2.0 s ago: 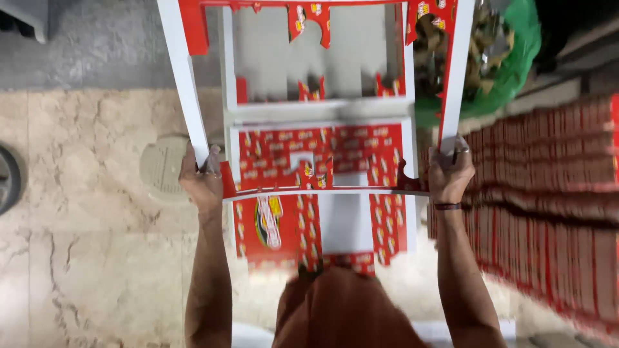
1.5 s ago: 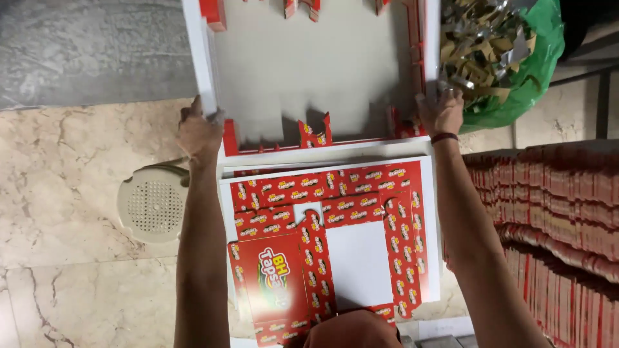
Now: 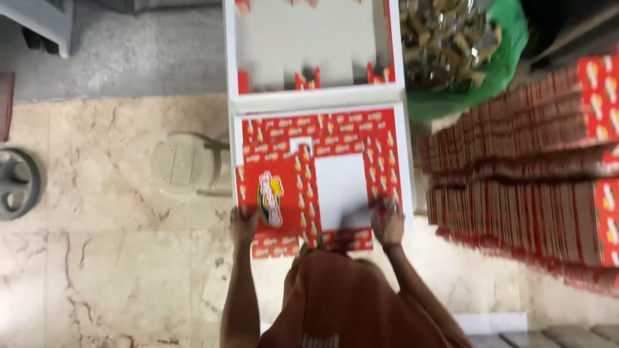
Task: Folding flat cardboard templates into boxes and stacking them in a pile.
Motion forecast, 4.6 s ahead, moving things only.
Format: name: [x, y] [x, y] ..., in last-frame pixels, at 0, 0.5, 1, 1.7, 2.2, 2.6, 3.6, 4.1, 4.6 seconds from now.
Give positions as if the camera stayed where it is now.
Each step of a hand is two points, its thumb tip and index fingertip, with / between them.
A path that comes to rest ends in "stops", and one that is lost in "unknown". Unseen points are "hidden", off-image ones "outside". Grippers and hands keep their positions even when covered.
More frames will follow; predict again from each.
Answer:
bunch of red die-cut box templates: [309, 198] [300, 214] outside outside outside stops
bunch of red die-cut box templates: hidden hidden [338, 162] [338, 162] [338, 162] [321, 169] [321, 170] [324, 175] [316, 189]
white and red cardboard offcut frame: hidden hidden [338, 162] [338, 162] [338, 162] [321, 170] [322, 170] [325, 175] [316, 190]
left hand: [258, 213]/[240, 206] [239, 224]/[234, 212] outside outside [403, 157]/[391, 138] [263, 211]/[243, 203] [294, 221]/[280, 203] [244, 217]/[243, 209] [352, 233]/[362, 208]
right hand: [373, 208]/[385, 195] [381, 232]/[377, 229] outside outside [514, 287]/[513, 289] [416, 222]/[424, 221] [396, 202]/[406, 207] [402, 218]/[406, 223] [393, 218]/[398, 228]

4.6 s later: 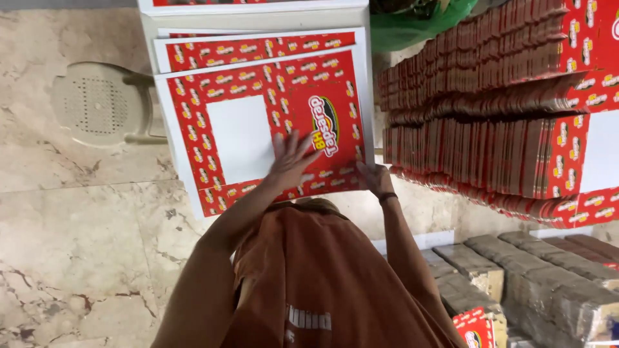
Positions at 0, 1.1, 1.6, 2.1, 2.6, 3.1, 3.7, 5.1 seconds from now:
bunch of red die-cut box templates: [269, 130] [268, 137] [269, 131] [270, 134] [272, 133] [264, 131] [283, 131] [287, 126]
white and red cardboard offcut frame: [269, 130] [269, 141] [267, 127] [271, 133] [271, 130] [264, 131] [284, 131] [291, 131]
left hand: [311, 176]/[321, 149] [308, 105]/[312, 67] [319, 111]/[320, 99] [312, 125]/[332, 89] [309, 125]/[331, 89] [267, 171]/[298, 145] [294, 178]/[322, 150] [261, 155]/[301, 144]
right hand: [353, 159]/[357, 169] [355, 100]/[356, 117] [349, 99]/[361, 112] [318, 65]/[343, 73] [332, 48]/[351, 52] [350, 195]/[341, 206] [304, 179]/[295, 194] [296, 184]/[290, 202]

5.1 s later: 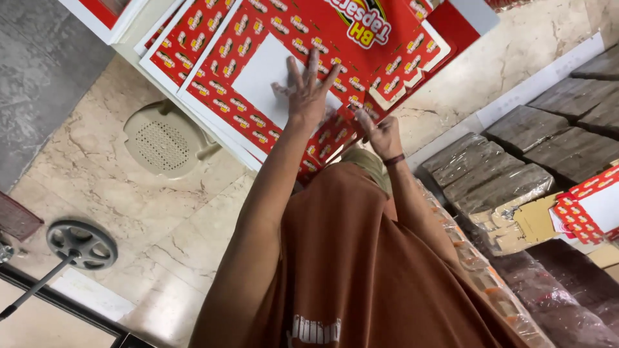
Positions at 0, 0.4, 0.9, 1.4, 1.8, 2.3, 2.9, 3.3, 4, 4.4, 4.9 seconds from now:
bunch of red die-cut box templates: [314, 56] [312, 77] [318, 77] [318, 59] [322, 61] [299, 131] [301, 115] [280, 77] [280, 65] [278, 66] [284, 63]
white and red cardboard offcut frame: [319, 60] [312, 79] [318, 82] [314, 67] [323, 60] [299, 132] [302, 117] [279, 77] [276, 58] [276, 64] [286, 58]
left hand: [307, 107]/[340, 66] [295, 155]/[311, 114] [285, 146]/[309, 114] [275, 130]/[289, 93] [240, 85]/[215, 55] [317, 204]/[320, 199] [312, 185]/[319, 176] [355, 108]/[334, 78] [369, 54]/[373, 1] [367, 68]/[380, 16] [358, 76]/[378, 27]
right hand: [360, 114]/[364, 136] [316, 164]/[319, 160] [305, 178]/[301, 161] [286, 184]/[286, 179] [315, 159]/[321, 158] [409, 107]/[407, 111] [400, 113]/[406, 114] [396, 48]/[404, 60] [413, 44]/[427, 49] [385, 68]/[401, 75] [406, 75]/[396, 77]

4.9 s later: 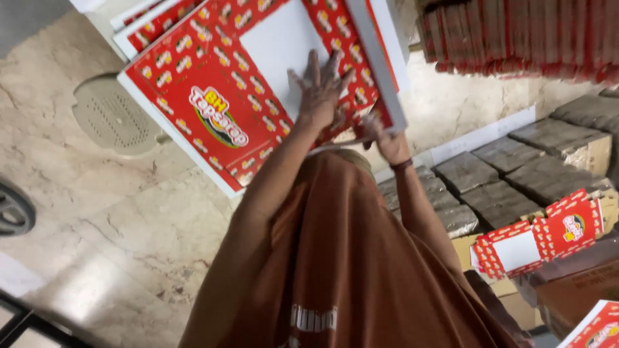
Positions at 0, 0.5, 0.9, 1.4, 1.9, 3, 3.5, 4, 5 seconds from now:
bunch of red die-cut box templates: [261, 82] [264, 94] [264, 98] [262, 96] [261, 98] [266, 83] [261, 81] [263, 88] [277, 83]
white and red cardboard offcut frame: [263, 82] [266, 100] [258, 104] [257, 102] [256, 106] [270, 89] [262, 88] [261, 99] [266, 102]
left hand: [330, 110]/[355, 72] [297, 152]/[283, 108] [291, 133]/[294, 86] [274, 143]/[282, 102] [276, 138]/[286, 102] [224, 187]/[210, 173] [229, 173]/[204, 166] [208, 176]/[191, 175] [148, 163]/[119, 158]
right hand: [371, 124]/[363, 121] [378, 119]/[376, 131] [297, 153]/[296, 166] [292, 158]/[289, 169] [288, 168]/[287, 184] [423, 94]/[406, 91] [366, 83]/[389, 72] [383, 99]/[398, 69] [419, 52]/[425, 30]

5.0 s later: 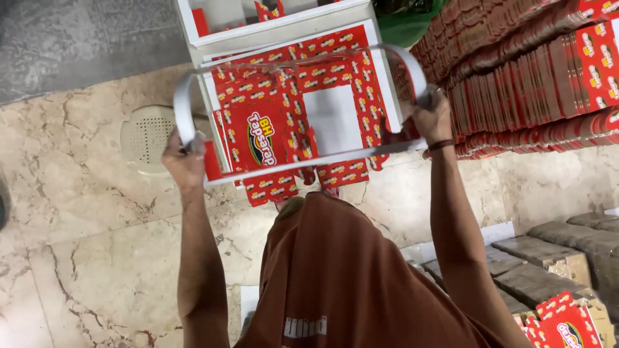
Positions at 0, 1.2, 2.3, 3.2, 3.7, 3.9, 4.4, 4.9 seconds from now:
white and red cardboard offcut frame: [305, 114] [298, 41] [304, 124] [306, 98] [302, 98] [299, 119] [317, 128] [314, 123]
left hand: [205, 134]/[187, 124] [187, 113]/[156, 103] [257, 156]/[237, 144] [362, 48]/[369, 30] [359, 48]/[378, 18] [332, 61]/[342, 26] [244, 169]/[224, 167] [237, 171]/[228, 175]
right hand: [411, 110]/[415, 98] [429, 68]/[447, 40] [393, 143]/[405, 144] [404, 135]/[415, 120] [400, 140]/[411, 126] [398, 148]/[405, 138] [390, 148]/[400, 145] [392, 146]/[406, 142]

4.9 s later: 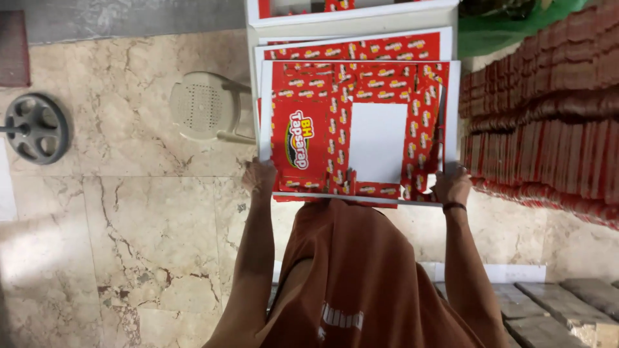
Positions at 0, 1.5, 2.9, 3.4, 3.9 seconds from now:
white and red cardboard offcut frame: [358, 130] outside outside outside outside
left hand: [269, 163]/[261, 164] outside [270, 25]/[277, 22] [267, 18]/[271, 17] [270, 24]/[277, 15]
right hand: [435, 173]/[452, 172] outside outside outside outside

